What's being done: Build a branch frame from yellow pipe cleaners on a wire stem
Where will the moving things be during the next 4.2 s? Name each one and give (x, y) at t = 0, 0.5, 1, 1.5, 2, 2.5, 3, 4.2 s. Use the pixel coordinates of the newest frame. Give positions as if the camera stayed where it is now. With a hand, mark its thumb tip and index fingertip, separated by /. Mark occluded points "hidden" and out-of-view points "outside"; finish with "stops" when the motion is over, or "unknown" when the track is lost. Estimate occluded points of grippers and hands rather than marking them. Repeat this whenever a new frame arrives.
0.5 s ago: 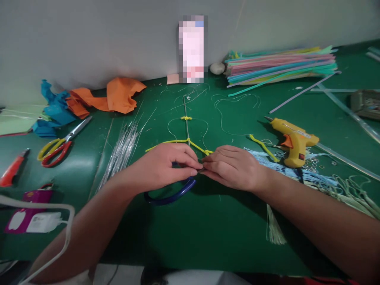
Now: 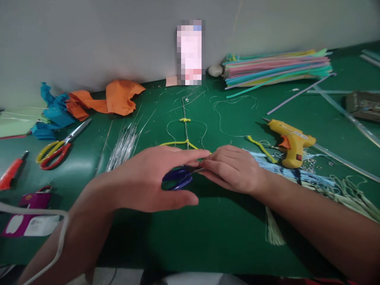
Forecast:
blue-handled scissors: (180, 177) (163, 171) (147, 165) (144, 161) (142, 162) (139, 163) hidden (172, 152)
left hand: (194, 197)/(208, 156) (190, 165)/(188, 174) (193, 162)/(190, 172) (192, 158)/(189, 165) (190, 158)/(188, 165) (191, 163)/(186, 173) (193, 158)/(186, 166) (162, 158)/(162, 148)
right hand: (200, 172)/(201, 168) (202, 165)/(203, 164) (202, 164)/(203, 165) (202, 161)/(202, 160) (200, 162)/(201, 161) (202, 168)/(200, 166) (205, 163)/(201, 160) (229, 128)/(220, 121)

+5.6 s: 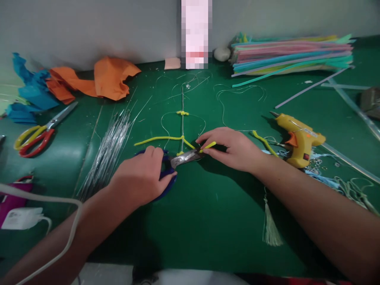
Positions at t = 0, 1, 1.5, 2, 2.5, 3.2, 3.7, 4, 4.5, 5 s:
yellow pipe cleaner and wire frame: (183, 138) (184, 138) (184, 138) (184, 138) (184, 140) (175, 133) (186, 141) (199, 146) (199, 146) (193, 145)
blue-handled scissors: (170, 165) (176, 167) (176, 166) (176, 167) (159, 151) (131, 137) (136, 142) (135, 140) (138, 135) (135, 142)
short yellow pipe cleaner piece: hidden hidden hidden hidden (227, 118) (223, 125) (221, 129) (219, 132) stops
left hand: (169, 170)/(159, 162) (180, 171)/(165, 165) (182, 169)/(166, 164) (181, 169)/(166, 166) (166, 156)/(148, 157) (138, 140)/(125, 146) (141, 135)/(145, 145) (140, 132)/(149, 142) (145, 140)/(133, 139) (181, 163)/(182, 159)
right hand: (206, 148)/(202, 150) (203, 147)/(202, 150) (204, 145)/(201, 148) (204, 145)/(202, 147) (223, 127)/(226, 133) (205, 157)/(199, 151) (199, 163)/(205, 159) (206, 156)/(219, 155) (231, 154)/(217, 154) (220, 155)/(218, 156)

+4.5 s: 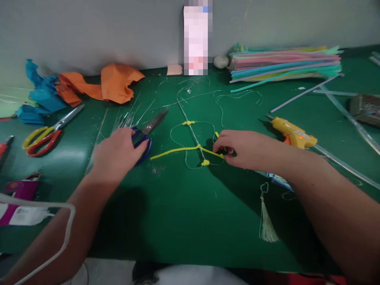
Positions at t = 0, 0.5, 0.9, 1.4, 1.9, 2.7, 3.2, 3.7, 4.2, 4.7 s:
yellow pipe cleaner and wire frame: (199, 146) (194, 146) (187, 139) (184, 132) (183, 135) (191, 134) (188, 134) (186, 132) stops
left hand: (148, 141)/(137, 140) (182, 161)/(183, 158) (211, 155)/(207, 154) (206, 142)/(201, 150) (205, 146)/(201, 148) (210, 149)/(204, 153) (207, 148)/(202, 149) (207, 147)/(201, 148) (204, 147)/(199, 148) (202, 147)/(200, 148)
right hand: (230, 155)/(216, 155) (219, 155)/(217, 157) (209, 151)/(209, 150) (205, 154)/(205, 150) (203, 153)/(205, 149) (209, 155)/(209, 150) (205, 155)/(207, 151) (204, 152)/(206, 150) (204, 158)/(205, 149) (206, 153)/(206, 150)

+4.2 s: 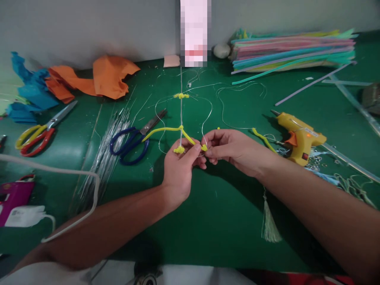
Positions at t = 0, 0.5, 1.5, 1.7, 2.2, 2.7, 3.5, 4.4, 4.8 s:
yellow pipe cleaner and wire frame: (181, 128) (183, 129) (196, 118) (198, 120) (195, 122) (191, 123) (190, 123) (194, 122) (194, 124)
left hand: (202, 144)/(198, 145) (201, 144)/(198, 146) (200, 154)/(201, 175) (211, 167)/(219, 168) (204, 147)/(209, 147) (200, 148)/(204, 148) (198, 148)/(200, 148) (200, 148)/(207, 149) (200, 146)/(205, 147)
right hand: (203, 156)/(204, 147) (205, 151)/(205, 148) (213, 140)/(215, 139) (215, 139)/(217, 139) (211, 144)/(212, 142) (204, 140)/(207, 144) (202, 147)/(201, 136) (203, 146)/(218, 158) (214, 142)/(207, 140)

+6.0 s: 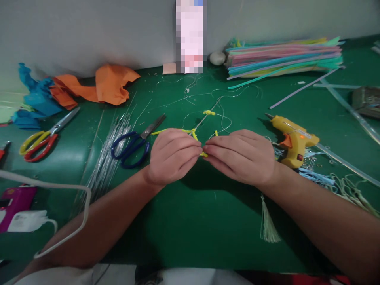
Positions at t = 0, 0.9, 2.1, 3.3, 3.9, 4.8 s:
right hand: (207, 158)/(202, 155) (206, 154)/(202, 155) (210, 155)/(205, 153) (209, 152)/(207, 152) (211, 150)/(202, 151) (205, 150)/(205, 151)

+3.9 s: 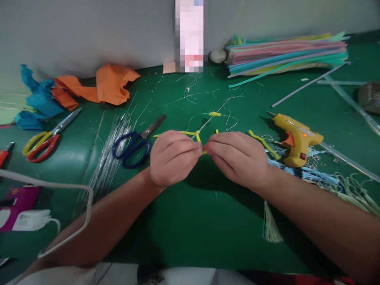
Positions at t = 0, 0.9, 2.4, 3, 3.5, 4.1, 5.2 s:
yellow pipe cleaner and wire frame: (197, 133) (196, 130) (203, 131) (203, 134) (203, 132) (202, 129) (204, 115)
left hand: (201, 151)/(204, 156) (200, 148)/(203, 152) (201, 150)/(208, 150) (202, 150)/(207, 153) (199, 149)/(205, 151) (196, 146)/(204, 141) (185, 120)/(192, 133)
right hand: (212, 149)/(203, 151) (206, 150)/(206, 151) (212, 157)/(207, 159) (214, 162)/(206, 165) (207, 158)/(203, 156) (213, 153)/(207, 155) (227, 148)/(234, 141)

